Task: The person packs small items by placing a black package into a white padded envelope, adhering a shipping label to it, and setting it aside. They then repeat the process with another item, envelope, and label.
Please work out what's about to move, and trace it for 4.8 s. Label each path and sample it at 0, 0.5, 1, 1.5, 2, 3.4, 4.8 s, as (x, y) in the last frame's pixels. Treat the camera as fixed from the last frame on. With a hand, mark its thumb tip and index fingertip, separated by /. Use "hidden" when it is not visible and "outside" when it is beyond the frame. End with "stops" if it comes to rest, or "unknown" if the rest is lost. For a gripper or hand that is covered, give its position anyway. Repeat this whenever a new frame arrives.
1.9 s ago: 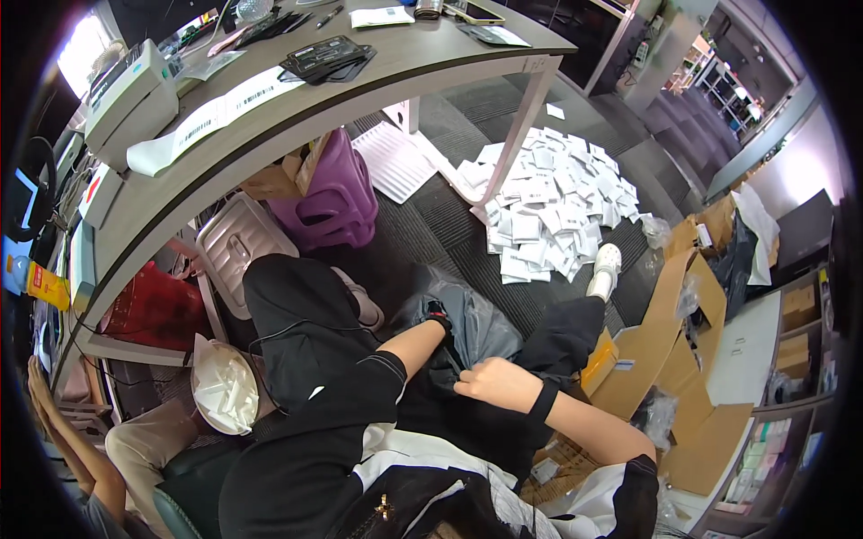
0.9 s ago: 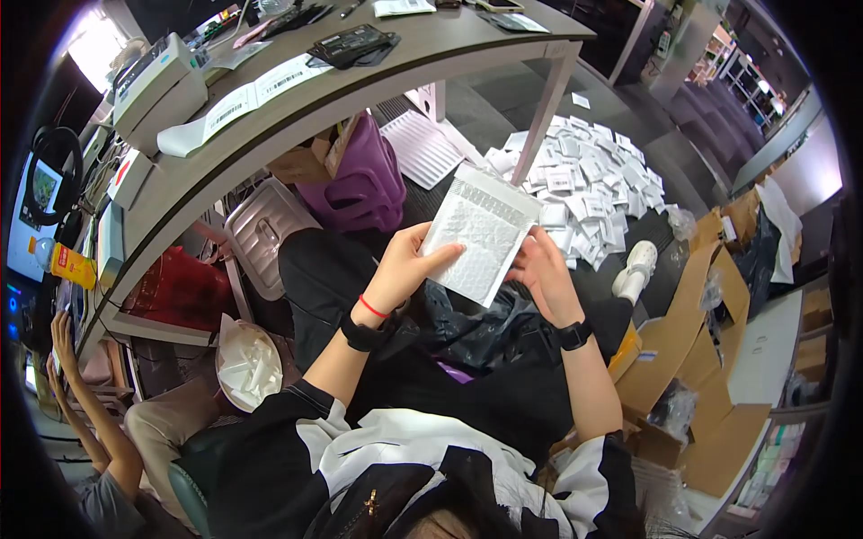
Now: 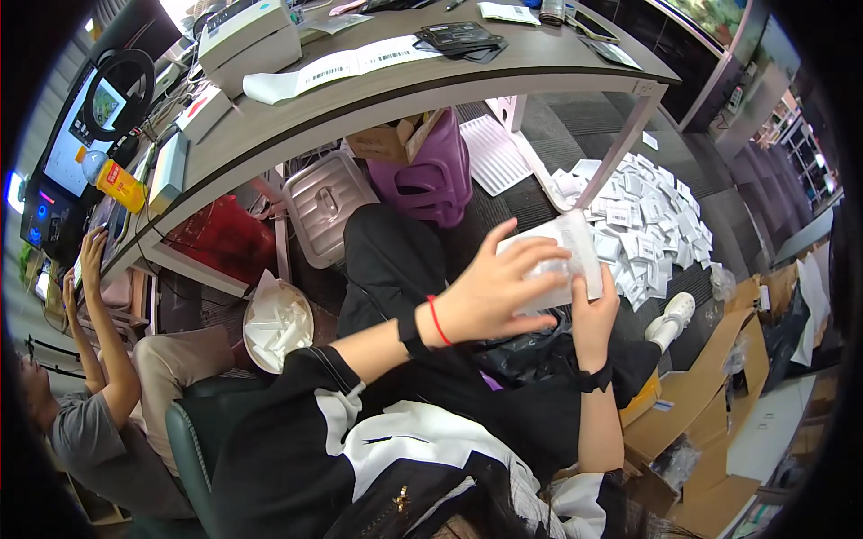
white padded envelope: (553, 263) (537, 300) (540, 303) (534, 335) (565, 275) (536, 339) (555, 341)
black retail package: (456, 36) (466, 36) outside (564, 262) (555, 310) (586, 314) (553, 328)
left hand: (548, 317)/(559, 285) (469, 46)/(436, 15) outside (563, 285)/(559, 212) (536, 313)/(545, 289) (540, 334)/(547, 319) (542, 332)/(561, 314)
right hand: (579, 275)/(581, 271) (567, 307)/(577, 281) (571, 306)/(593, 273) (589, 299)/(598, 271) (582, 322)/(597, 284) (586, 316)/(590, 270) (590, 312)/(585, 309)

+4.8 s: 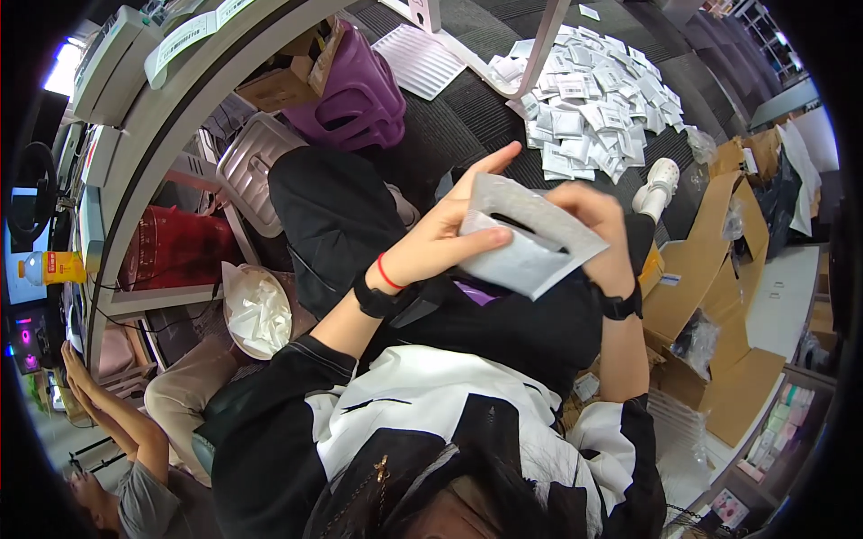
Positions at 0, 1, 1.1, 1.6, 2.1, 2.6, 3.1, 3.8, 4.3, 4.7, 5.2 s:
white padded envelope: (526, 243) (464, 233) (465, 237) (453, 250) (468, 271) (479, 285) (482, 257) (531, 238) (313, 83) (300, 77) (290, 84)
white barcode shipping label: (186, 36) (186, 36) (186, 36) (186, 36) (186, 36) (186, 36) (186, 36) (197, 40) (214, 30) (215, 38) (215, 39)
long strip of label backing paper: (209, 24) (209, 24) (209, 24) (209, 24) (209, 24) (209, 24) (209, 24) (224, 20) (234, 17) (231, 21) (226, 23)
left hand: (504, 237)/(523, 209) (232, 307)/(231, 300) (235, 311)/(234, 302) (396, 236)/(391, 196) (445, 246)/(448, 221) (423, 290)/(448, 255) (419, 232)/(439, 215) (197, 62)/(168, 68) (245, 70)/(229, 54) stops
right hand: (561, 198)/(553, 195) (515, 192)/(493, 186) (520, 193)/(494, 188) (510, 191)/(472, 198) (501, 242)/(490, 210) (513, 275)/(493, 243) (524, 219)/(517, 193) (494, 171)/(512, 182) (243, 55)/(246, 40) (243, 50)/(248, 37) (238, 45)/(249, 40)

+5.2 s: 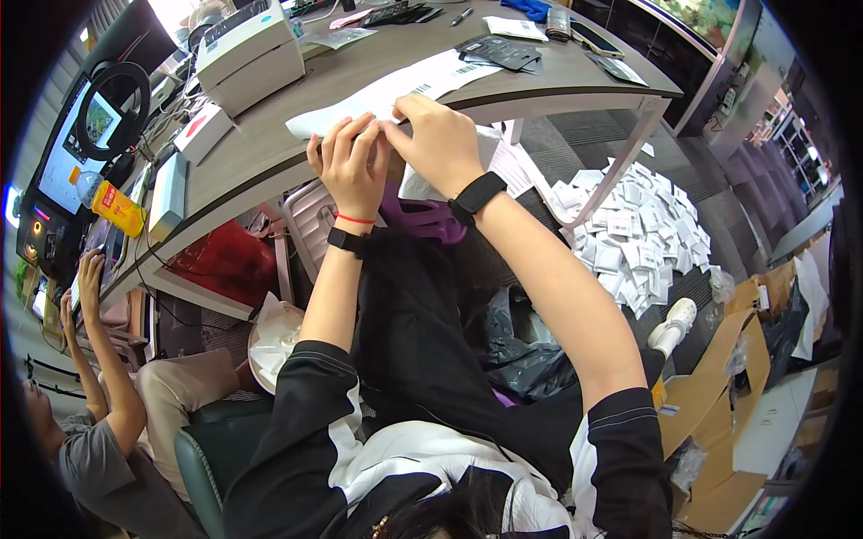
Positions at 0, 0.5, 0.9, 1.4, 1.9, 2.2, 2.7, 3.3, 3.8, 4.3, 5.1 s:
white padded envelope: (426, 179) (454, 140) (590, 71) (609, 246) (559, 331) (565, 315) (536, 300) (547, 296) (546, 292) (545, 293) (541, 305)
white barcode shipping label: (374, 102) (384, 96) (572, 16) (622, 173) (553, 194) (571, 216) (692, 222) (558, 296) (558, 297) (549, 297) (544, 308)
long strip of label backing paper: (388, 93) (370, 102) (372, 89) (385, 140) stops
left hand: (382, 137)/(380, 127) (378, 136)/(374, 128) (381, 129)/(370, 121) (420, 157)/(428, 132) (552, 238)/(545, 205) (580, 314)/(542, 212) (548, 312)/(528, 256) (533, 290)/(540, 247) (512, 281)/(523, 236) (514, 288)/(516, 235) (544, 334)/(547, 272)
right hand: (393, 121)/(402, 120) (411, 79)/(420, 80) (620, 17)/(614, 22) (670, 195)/(663, 191) (600, 276)/(613, 251) (613, 245)/(612, 242) (686, 275)/(687, 270) (593, 319)/(589, 318) (586, 316)/(583, 316) (582, 314)/(578, 314) (606, 300)/(615, 271)

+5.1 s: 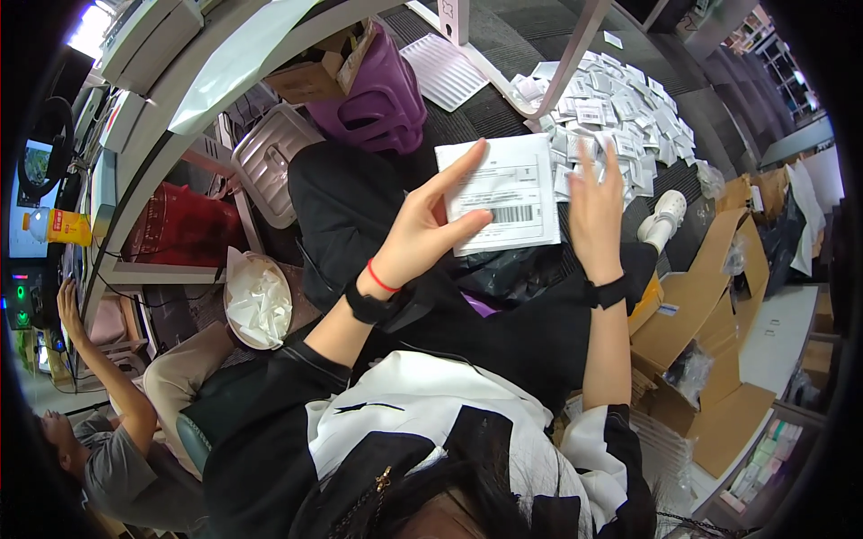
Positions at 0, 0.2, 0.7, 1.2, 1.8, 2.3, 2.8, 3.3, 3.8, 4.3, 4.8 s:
white padded envelope: (499, 193) (503, 209) (509, 223) (638, 122) hidden hidden hidden hidden hidden hidden hidden
white barcode shipping label: (500, 195) (503, 212) (508, 225) (638, 122) hidden hidden hidden hidden hidden hidden hidden
long strip of label backing paper: (236, 62) (236, 62) (236, 62) (236, 62) (195, 44) (196, 36) (196, 63) stops
white padded envelope: hidden hidden hidden hidden hidden hidden hidden hidden (517, 209) (580, 169) (534, 189)
black retail package: outside outside outside outside outside outside outside outside outside (522, 75) (553, 150)
dark gray plastic bag: (507, 275) (507, 275) (507, 275) (507, 275) (489, 246) (499, 243) (502, 240) (499, 242) (528, 243) stops
left hand: (493, 220)/(485, 147) (498, 240)/(498, 162) (487, 248)/(496, 177) (365, 100)/(355, 33) (247, 41)/(217, 50) (297, 27)/(278, 10) (287, 17)/outside outside outside (475, 95)/(486, 76) (519, 205)/(518, 188)
right hand: (571, 176)/(577, 142) (531, 191)/(526, 172) (547, 205)/(531, 206) (614, 148)/(592, 159) (525, 238)/(523, 234) (495, 255)/(497, 251) (511, 249)/(514, 241) (528, 238)/(526, 233) (546, 215)/(544, 207) (617, 216)/(615, 209) (604, 221)/(606, 199)

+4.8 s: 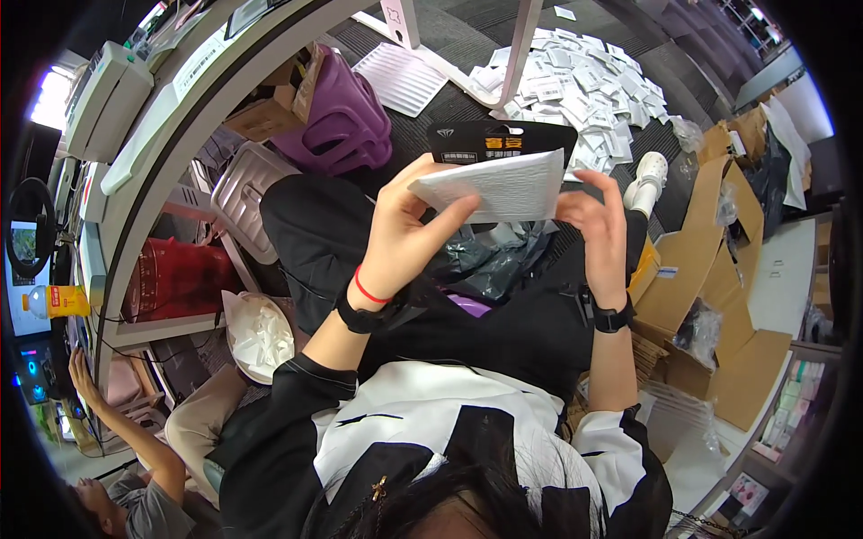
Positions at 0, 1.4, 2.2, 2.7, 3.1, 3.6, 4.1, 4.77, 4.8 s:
white padded envelope: (492, 189) (473, 258) (469, 203) (469, 246) (468, 269) (478, 291) (500, 278) (493, 286) (493, 287)
black retail package: (502, 146) (504, 206) (540, 235) (544, 252) (535, 250) (522, 255) (524, 247) (536, 240) (535, 241)
left hand: (480, 208)/(476, 190) (480, 228)/(486, 212) (432, 218)/(442, 216) (461, 252)/(474, 211) (469, 273)/(491, 234) (488, 265)/(491, 246) (496, 282)/(501, 240) (496, 276)/(495, 263) (497, 278)/(496, 266)
right hand: (574, 206)/(573, 182) (509, 237)/(516, 197) (567, 222)/(560, 200) (554, 240)/(542, 224) (547, 248)/(533, 239) (535, 246)/(518, 244) (540, 236)/(524, 232) (554, 227)/(540, 219) (552, 229)/(538, 222)

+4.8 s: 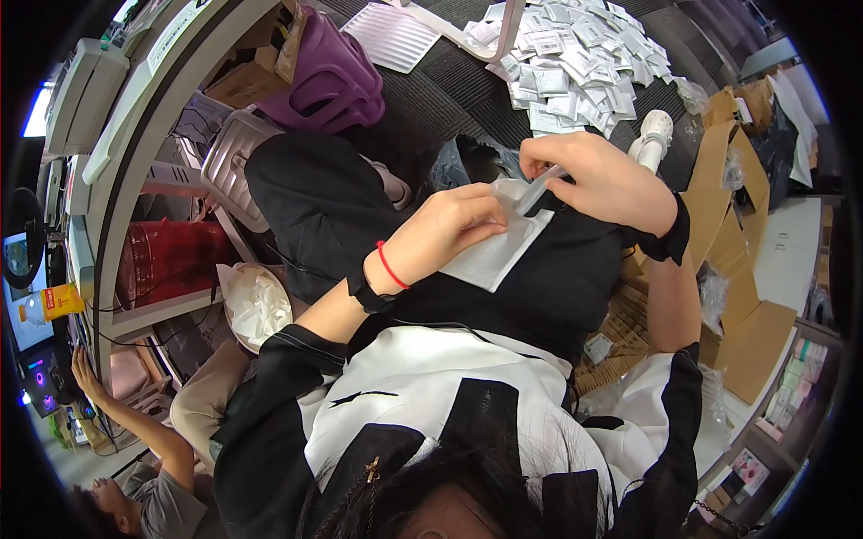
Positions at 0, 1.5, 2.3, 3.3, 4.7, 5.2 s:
white padded envelope: (496, 240) (513, 235) (511, 230) (505, 236) (507, 224) (508, 223)
left hand: (500, 231)/(499, 218) (511, 233)/(511, 207) (507, 227)/(509, 203) (508, 235)/(521, 213) (508, 228)/(512, 153) (508, 224)/(503, 145)
right hand: (559, 177)/(544, 168) (553, 189)/(542, 163) (559, 194)/(549, 177) (536, 184)/(530, 165) (548, 174)/(544, 155) (549, 170)/(547, 153)

